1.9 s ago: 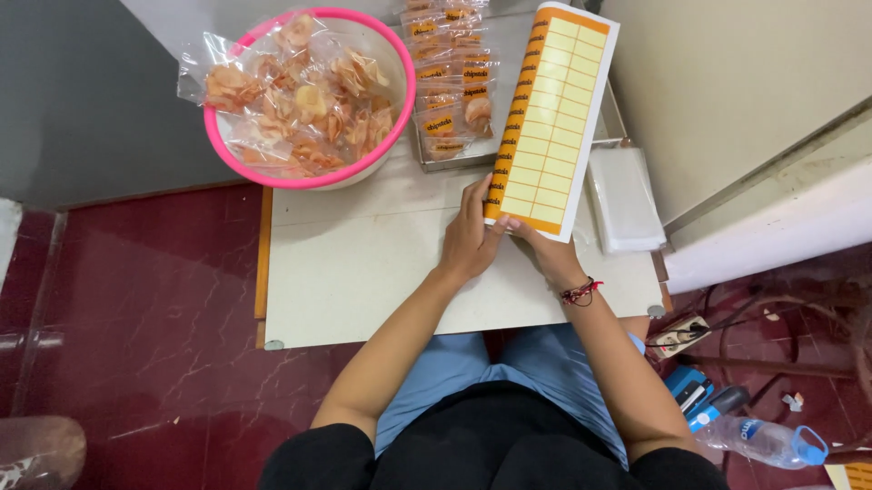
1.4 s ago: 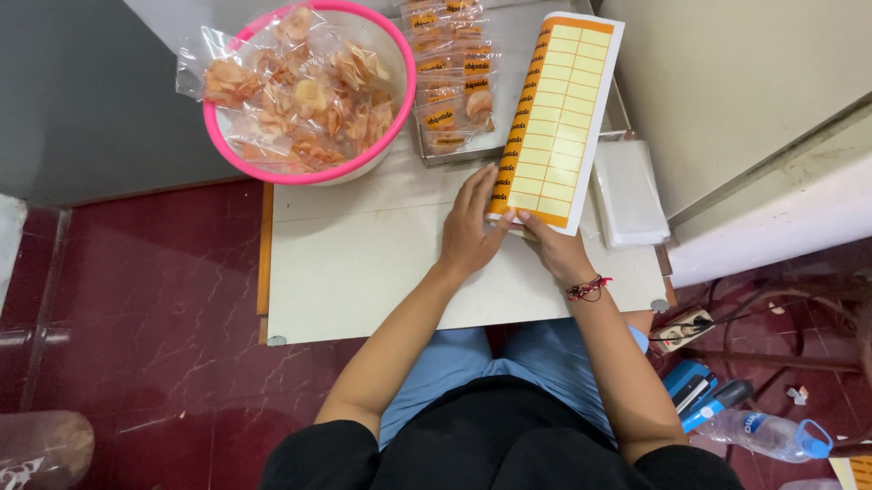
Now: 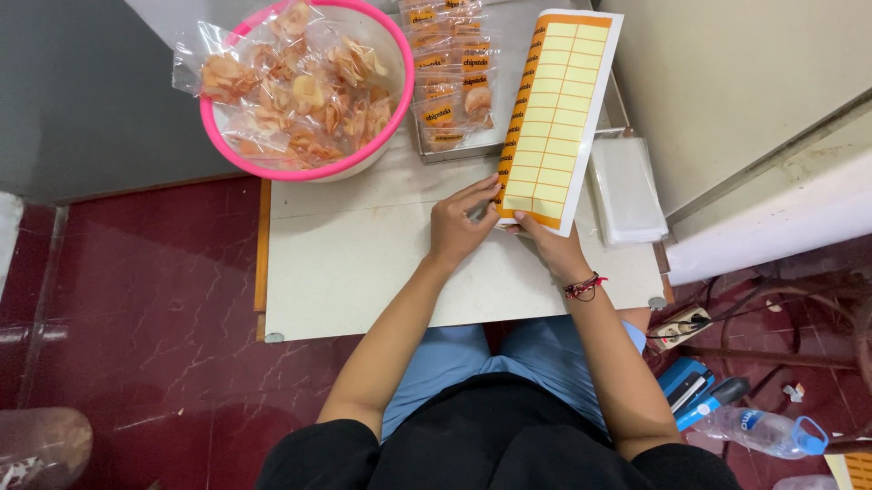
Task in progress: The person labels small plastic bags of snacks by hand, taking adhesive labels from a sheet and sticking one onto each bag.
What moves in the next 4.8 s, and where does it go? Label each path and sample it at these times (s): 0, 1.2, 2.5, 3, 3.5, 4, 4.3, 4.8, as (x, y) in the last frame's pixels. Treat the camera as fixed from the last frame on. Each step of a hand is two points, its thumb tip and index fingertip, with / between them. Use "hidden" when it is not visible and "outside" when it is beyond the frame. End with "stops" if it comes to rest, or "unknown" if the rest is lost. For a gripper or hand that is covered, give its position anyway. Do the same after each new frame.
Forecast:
left hand: (494, 204)/(501, 187) (504, 210)/(502, 186) (512, 211)/(505, 184) (508, 205)/(507, 185) (508, 208)/(506, 187) (506, 206)/(506, 189) (502, 201)/(504, 185) (500, 197)/(496, 197)

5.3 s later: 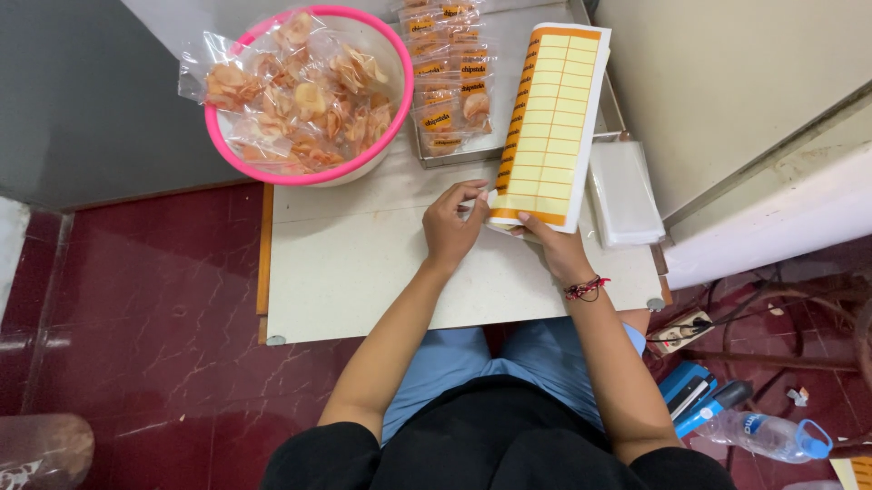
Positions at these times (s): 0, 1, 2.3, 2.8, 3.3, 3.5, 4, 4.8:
orange chipstela label: (488, 199) hidden (505, 226) (503, 224) (519, 202) (528, 196) (526, 193) (576, 152)
small clear bag of chips: hidden hidden hidden hidden hidden hidden (244, 138) (516, 199)
left hand: (484, 192)/(484, 200) (476, 194)/(467, 191) (517, 248)/(522, 258) (520, 247)/(521, 254) (490, 209)/(472, 201) (347, 133)/(307, 142) (270, 144)/(191, 126) (504, 211)/(493, 173)
right hand: (517, 215)/(527, 190) (584, 213)/(642, 188) (519, 215)/(517, 228) (514, 217)/(515, 223) (535, 202)/(533, 208) (543, 197)/(541, 203) (540, 200)/(539, 203) (539, 208)/(578, 170)

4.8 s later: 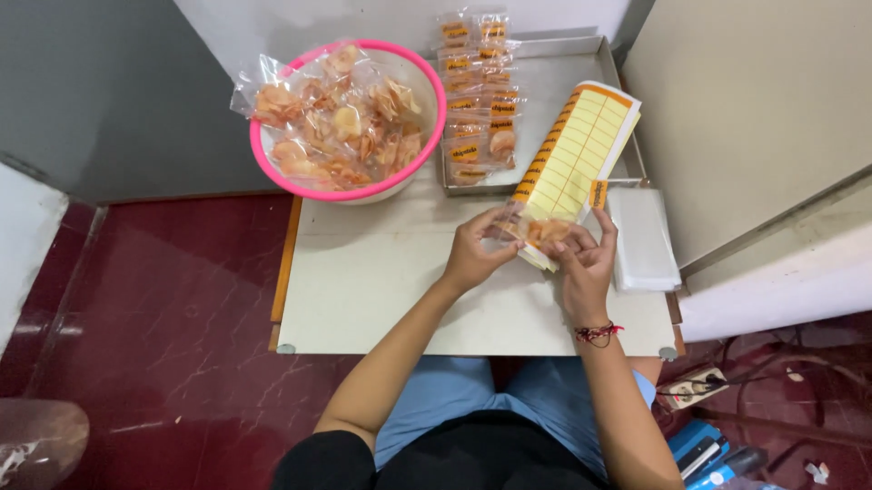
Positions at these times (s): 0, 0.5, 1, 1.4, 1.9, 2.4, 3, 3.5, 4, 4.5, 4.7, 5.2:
orange chipstela label: (598, 193) (577, 245) (607, 208) (588, 194) (578, 198) (575, 199) (569, 200) (581, 201) stops
left hand: (524, 244)/(516, 206) (522, 223)/(519, 209) (509, 233)/(510, 210) (520, 243)/(514, 214) (522, 244)/(514, 221) (522, 247)/(514, 222) (523, 250)/(516, 223) (520, 239)/(519, 225) (519, 239)/(517, 234) (516, 236)/(517, 235) (520, 240)/(516, 237) (520, 246)/(515, 247)
right hand: (558, 243)/(599, 211) (539, 254)/(548, 248) (536, 249)/(602, 223) (537, 249)/(592, 211) (542, 245)/(587, 213) (546, 245)/(583, 214) (540, 248)/(578, 213) (551, 244)/(588, 215) (557, 241)/(593, 217) stops

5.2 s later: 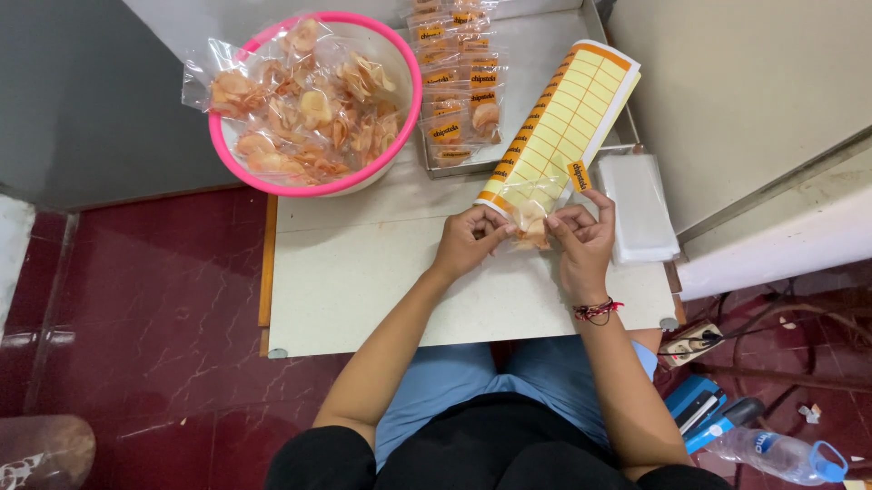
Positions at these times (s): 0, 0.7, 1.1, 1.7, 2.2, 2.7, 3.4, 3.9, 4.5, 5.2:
orange chipstela label: (579, 176) (577, 175) (564, 177) (577, 180) (597, 201) (612, 204) (610, 208) stops
small clear bag of chips: (530, 218) (528, 221) (521, 226) (555, 271) (566, 264) (574, 265) stops
left hand: (510, 228)/(506, 229) (505, 231)/(486, 212) (513, 233)/(502, 220) (491, 213)/(482, 177) (484, 139)/(457, 73) (486, 137)/(461, 78) (457, 153)/(463, 81) (454, 167)/(467, 83) (442, 151)/(462, 78) (490, 153)/(474, 72)
right hand: (549, 218)/(586, 191) (547, 222)/(583, 191) (534, 232)/(576, 190) (564, 248)/(591, 191) (584, 258)/(606, 218) (600, 259)/(622, 219) (598, 261)/(619, 222) (595, 264)/(614, 224) stops

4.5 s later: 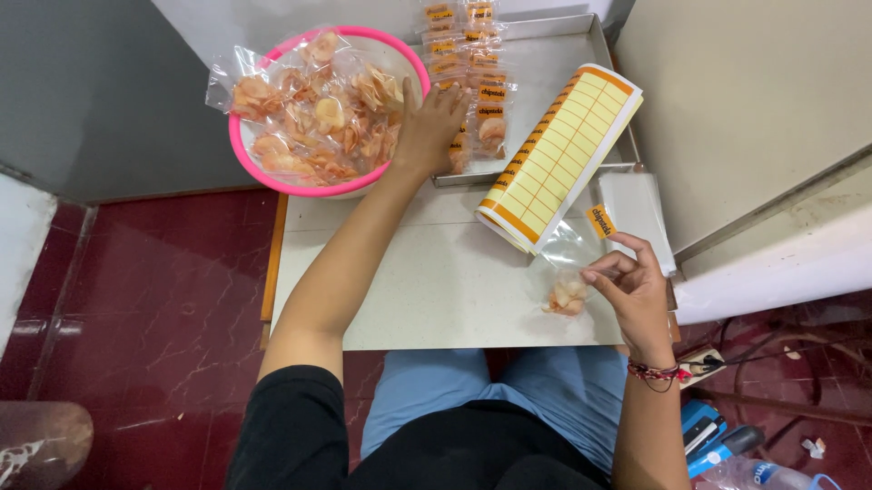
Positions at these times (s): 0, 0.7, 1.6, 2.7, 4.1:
orange chipstela label: (599, 222) (598, 221) (572, 46) (510, 81) (508, 88)
small clear bag of chips: (565, 276) (565, 276) (525, 157) (488, 96) (500, 104)
left hand: (447, 159)/(469, 91) (491, 162)/(480, 85) (529, 121)/(529, 121) (462, 70)/(481, 63) (504, 94)/(502, 79)
right hand: (588, 273)/(609, 235) (586, 273)/(605, 236) (544, 120)/(587, 64) (529, 75)/(532, 79) (523, 88)/(528, 90)

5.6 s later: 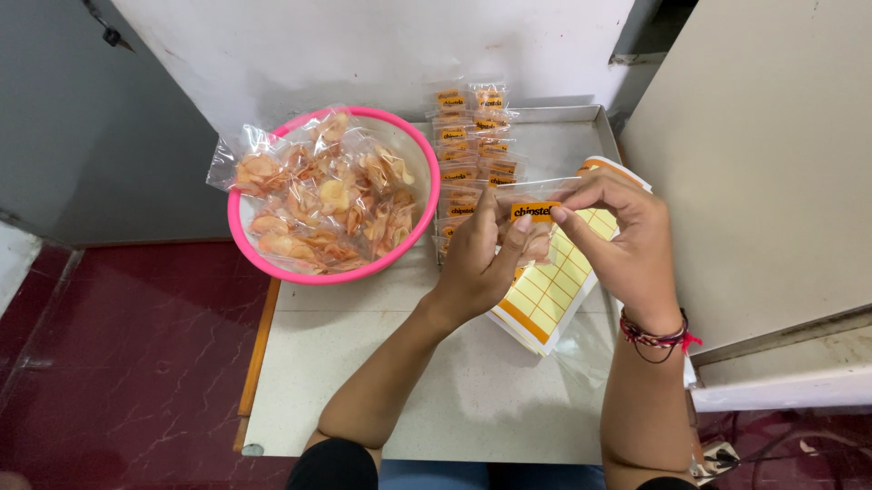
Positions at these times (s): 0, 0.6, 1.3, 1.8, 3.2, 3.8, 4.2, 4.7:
left hand: (524, 225)/(526, 211) (528, 222)/(525, 215) (527, 223)/(518, 221) (513, 225)/(519, 192) (514, 211)/(516, 215) (534, 230)/(528, 206) (532, 224)/(512, 236) (534, 236)/(524, 229)
right hand: (550, 208)/(559, 214) (553, 203)/(560, 211) (552, 203)/(566, 218) (549, 200)/(579, 216) (549, 214)/(552, 217) (548, 213)/(548, 218) (535, 233)/(541, 204) (542, 233)/(548, 232)

